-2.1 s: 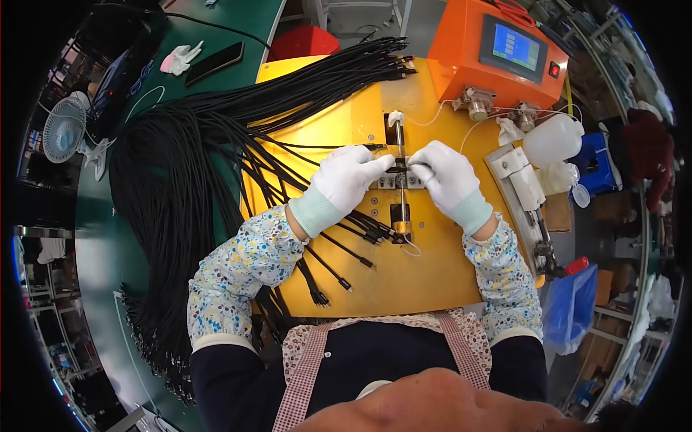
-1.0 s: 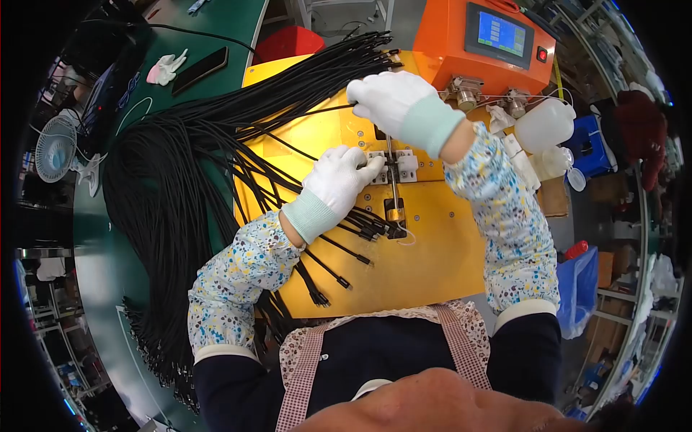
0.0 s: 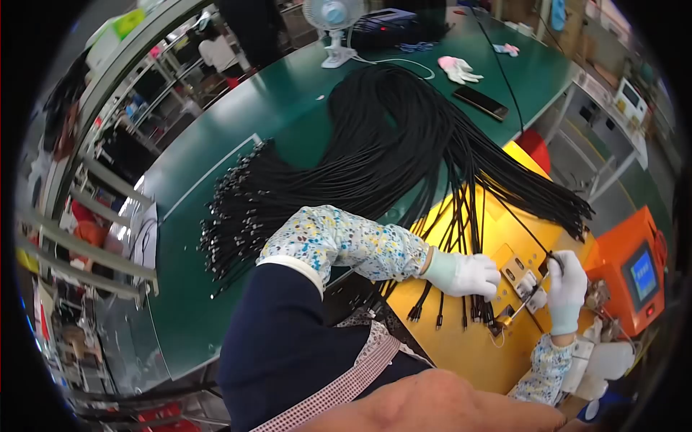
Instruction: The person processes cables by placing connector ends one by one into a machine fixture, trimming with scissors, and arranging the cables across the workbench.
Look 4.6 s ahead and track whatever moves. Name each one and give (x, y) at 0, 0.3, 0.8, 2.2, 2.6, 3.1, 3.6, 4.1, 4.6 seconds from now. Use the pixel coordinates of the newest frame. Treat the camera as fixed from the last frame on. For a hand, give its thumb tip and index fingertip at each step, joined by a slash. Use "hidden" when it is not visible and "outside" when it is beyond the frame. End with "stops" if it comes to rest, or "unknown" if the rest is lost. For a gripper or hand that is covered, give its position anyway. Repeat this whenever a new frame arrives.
black cable with connector: (486, 302) (469, 318) hidden hidden hidden hidden hidden hidden hidden
black cable with connector: (527, 229) (519, 248) (536, 288) (531, 287) (530, 286) (491, 306) stops
black cable with connector: hidden hidden hidden (576, 233) (566, 260) (530, 299) (537, 287) stops
left hand: (474, 293)/(484, 297) (461, 313)/(468, 313) (528, 290)/(537, 285) (518, 276)/(533, 280) (520, 273)/(535, 280) (520, 300)/(529, 295) (517, 276)/(536, 282) stops
right hand: (556, 259)/(558, 257) (550, 289)/(551, 287) (543, 301)/(545, 299) (584, 268)/(588, 260) (576, 287)/(582, 284) (533, 306)/(536, 303) (542, 296)/(543, 294) (564, 234)/(563, 229) (568, 224)/(569, 221)

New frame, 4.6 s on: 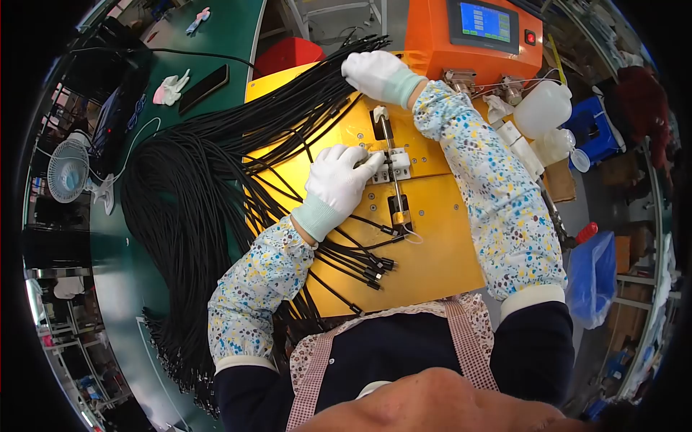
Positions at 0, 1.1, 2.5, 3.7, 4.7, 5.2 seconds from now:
black cable with connector: (342, 78) (411, 167) (382, 162) hidden hidden hidden
small bunch of black cables: (262, 200) (262, 200) (262, 200) (279, 236) (182, 286) (155, 253)
left hand: (362, 172)/(383, 156) (367, 160)/(386, 141) (356, 171)/(379, 159) (271, 229)/(258, 227) (194, 254)/(194, 251) (170, 257)/(155, 247)
right hand: (355, 76)/(354, 73) (405, 146)/(405, 145) (420, 147)/(420, 142) (271, 234)/(272, 225) (329, 153)/(325, 143) (336, 141)/(339, 129)

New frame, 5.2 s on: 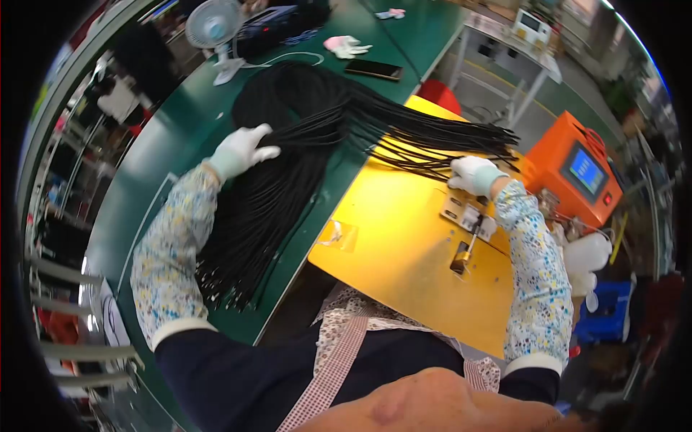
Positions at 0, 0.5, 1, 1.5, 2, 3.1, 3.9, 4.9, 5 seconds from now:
small bunch of black cables: (276, 138) (284, 142) (316, 116) (316, 116) (316, 116) hidden hidden hidden hidden
thick bundle of black cables: (427, 135) (430, 132) (426, 134) (458, 142) (444, 147) (459, 161) (470, 141) (454, 140) (454, 140)
left hand: (277, 153)/(267, 136) (278, 154)/(266, 146) (401, 128)/(392, 108) (450, 137)/(439, 116) (429, 159)/(435, 127) (465, 164)/(463, 145) (477, 161)/(481, 126) (459, 211)/(475, 211) (456, 210)/(476, 212)
right hand: (454, 182)/(459, 176) (493, 160)/(492, 158) (456, 147)/(450, 143) (514, 159)/(511, 154) (464, 179)/(452, 121) (507, 159)/(496, 137) (520, 164)/(518, 166) (489, 220)/(492, 220) (490, 220)/(494, 219)

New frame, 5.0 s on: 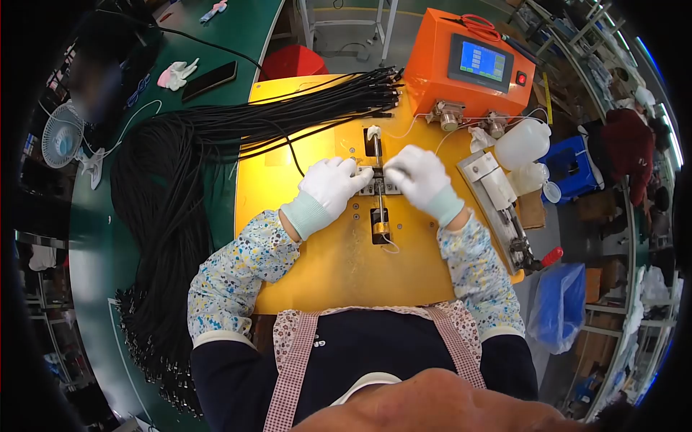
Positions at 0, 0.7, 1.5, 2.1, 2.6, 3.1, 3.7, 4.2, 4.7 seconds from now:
black cable with connector: (374, 172) (372, 173) (349, 242) stops
black cable with connector: hidden (372, 104) (388, 169) (377, 172) (369, 172) (370, 175) (352, 236) stops
black cable with connector: (330, 126) (330, 126) (330, 126) (330, 126) (340, 128) (356, 134) (380, 169) (373, 174) (371, 176)
left hand: (346, 184)/(369, 172) (348, 185)/(369, 174) (360, 176)/(374, 160) (352, 180)/(366, 168) (348, 185)/(369, 174) stops
right hand: (389, 173)/(393, 169) (382, 108)/(383, 103) (400, 167)/(400, 166) (391, 171)/(391, 168) (386, 112)/(386, 111) (413, 132)/(408, 123) (391, 172)/(392, 169) (382, 108)/(383, 103) (377, 71)/(377, 68)

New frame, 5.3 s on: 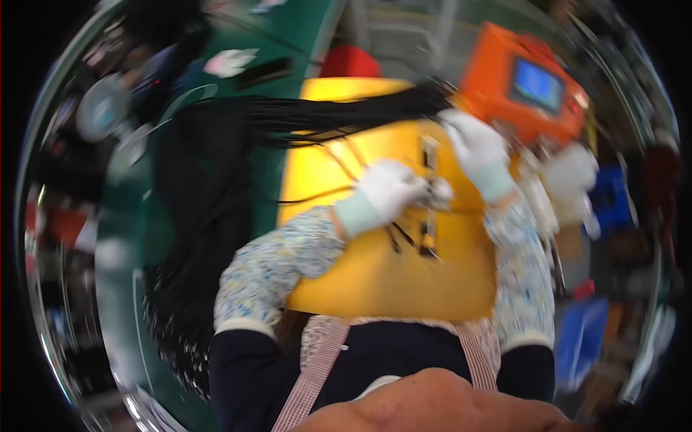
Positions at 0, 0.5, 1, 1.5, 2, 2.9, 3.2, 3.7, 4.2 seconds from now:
black cable with connector: (422, 191) (359, 270) stops
black cable with connector: (427, 118) (388, 158) (426, 183) (428, 187) (430, 187) (436, 185) stops
left hand: (414, 195)/(420, 192) (426, 229)/(440, 215) (418, 192)/(414, 187) (418, 194)/(416, 192) (417, 192)/(422, 187) (417, 193)/(419, 194) stops
right hand: (450, 127)/(445, 117) (443, 174)/(434, 173) (439, 181)/(436, 184) (441, 186)/(440, 188) (446, 187)/(444, 187) (452, 185)/(450, 177) stops

